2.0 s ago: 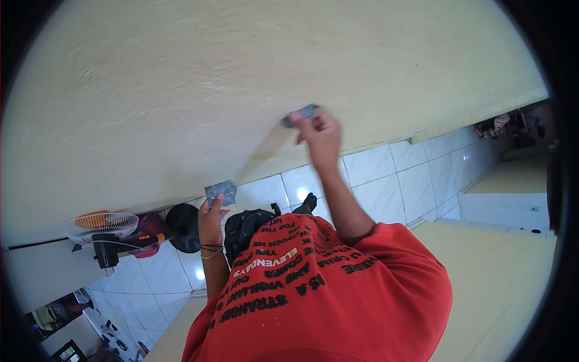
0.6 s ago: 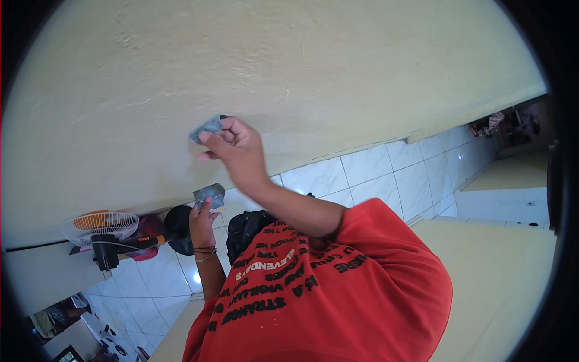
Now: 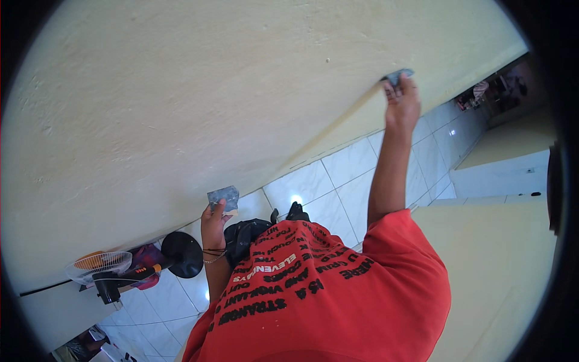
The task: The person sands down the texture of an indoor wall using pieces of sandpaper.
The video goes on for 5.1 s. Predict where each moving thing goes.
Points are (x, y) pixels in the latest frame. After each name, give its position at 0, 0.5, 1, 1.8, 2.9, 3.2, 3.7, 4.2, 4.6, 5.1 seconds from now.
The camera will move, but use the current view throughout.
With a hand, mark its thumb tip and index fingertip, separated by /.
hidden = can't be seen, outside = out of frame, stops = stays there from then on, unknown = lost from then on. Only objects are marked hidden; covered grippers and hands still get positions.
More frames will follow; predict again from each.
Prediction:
small folded dark gray sandpaper: (397, 77) (233, 124) (240, 111) (180, 139) (409, 66) (262, 67) (253, 55) (390, 82) (204, 81) outside
worn blue-gray sandpaper piece: (223, 199) (193, 222) (198, 216) (192, 221) (212, 206) (190, 218) (191, 213) (217, 200) (190, 215) (195, 207)
left hand: (222, 201)/(224, 196) (192, 225)/(194, 219) (195, 218)/(199, 214) (191, 225)/(195, 220) (210, 206)/(212, 201) (189, 220)/(190, 215) (188, 216)/(190, 213) (215, 201)/(217, 197) (187, 218)/(190, 212) (192, 208)/(193, 205)
right hand: (405, 76)/(403, 74) (222, 133)/(226, 130) (239, 127)/(245, 121) (183, 158)/(168, 153) (406, 73)/(412, 64) (240, 95)/(246, 64) (212, 81)/(205, 43) (406, 75)/(397, 68) (176, 104)/(160, 75) outside

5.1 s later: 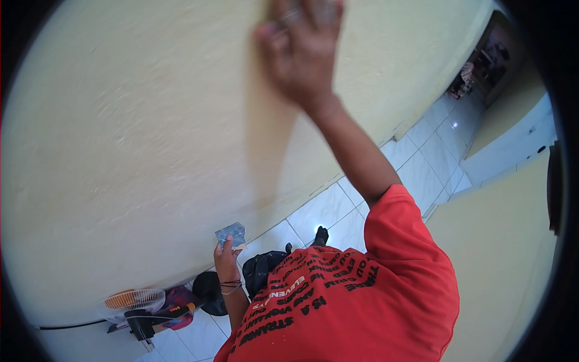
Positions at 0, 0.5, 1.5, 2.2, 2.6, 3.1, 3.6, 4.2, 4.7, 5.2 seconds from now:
small folded dark gray sandpaper: (297, 13) (392, 78) hidden (125, 126) (107, 13) (393, 75) hidden hidden (155, 176) (140, 195)
worn blue-gray sandpaper piece: (231, 236) (248, 219) (232, 212) (224, 237) (231, 229) (239, 229) (238, 231) (239, 225) (236, 224) (233, 236)
left hand: (228, 237)/(228, 235) (247, 219)/(249, 215) (231, 213)/(232, 209) (224, 237)/(225, 233) (231, 231)/(231, 226) (238, 231)/(239, 227) (235, 231)/(238, 227) (237, 226)/(239, 221) (235, 227)/(236, 222) (231, 236)/(233, 230)
right hand: (276, 27)/outside (406, 68)/(398, 68) (378, 6)/outside (143, 136)/(112, 123) (97, 47)/(90, 26) (406, 66)/(399, 64) unknown

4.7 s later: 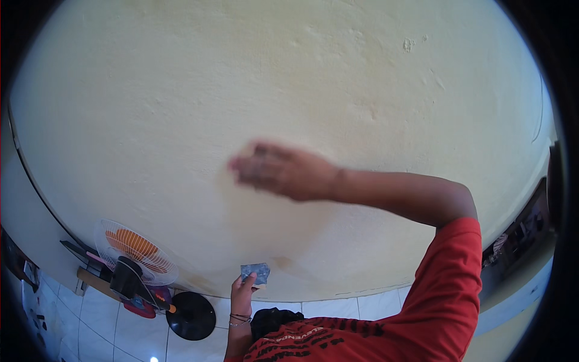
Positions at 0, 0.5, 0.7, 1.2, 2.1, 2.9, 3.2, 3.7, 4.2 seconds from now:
small folded dark gray sandpaper: (253, 169) (225, 171) (213, 172) hidden hidden (406, 60) (488, 85) (498, 175) (426, 104)
worn blue-gray sandpaper piece: (255, 273) (245, 280) (245, 277) (260, 271) (346, 271) (321, 279) (326, 279) (336, 275) (318, 276)
left hand: (253, 274)/(256, 272) (245, 279)/(249, 276) (244, 279)/(247, 275) (256, 273)/(259, 270) (344, 272)/(343, 269) (320, 280)/(319, 275) (326, 279)/(325, 276) (336, 275)/(335, 274) (317, 278)/(318, 274)
right hand: (273, 171)/(249, 163) outside (230, 175)/(209, 167) outside (491, 200)/(485, 199) (405, 83)/(399, 70) (499, 105)/(500, 96) (497, 176)/(500, 177) (424, 126)/(426, 116)

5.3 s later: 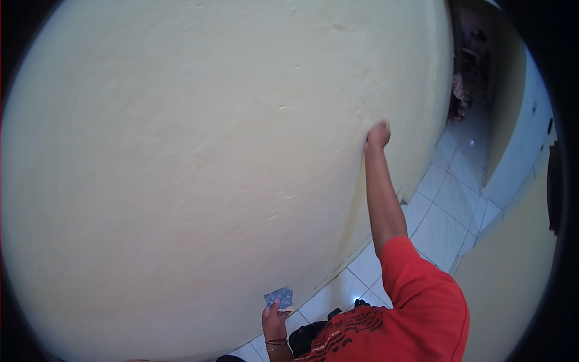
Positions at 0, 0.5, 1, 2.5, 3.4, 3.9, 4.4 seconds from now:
small folded dark gray sandpaper: (370, 137) (213, 257) (356, 73) hidden (269, 232) (381, 166) (392, 242)
right hand: (383, 122)/(383, 121) (229, 268)/(208, 272) (347, 80)/(348, 67) (388, 130)/(391, 126) (274, 239)/(259, 235) (385, 162)/(383, 161) (330, 187)/(340, 170)

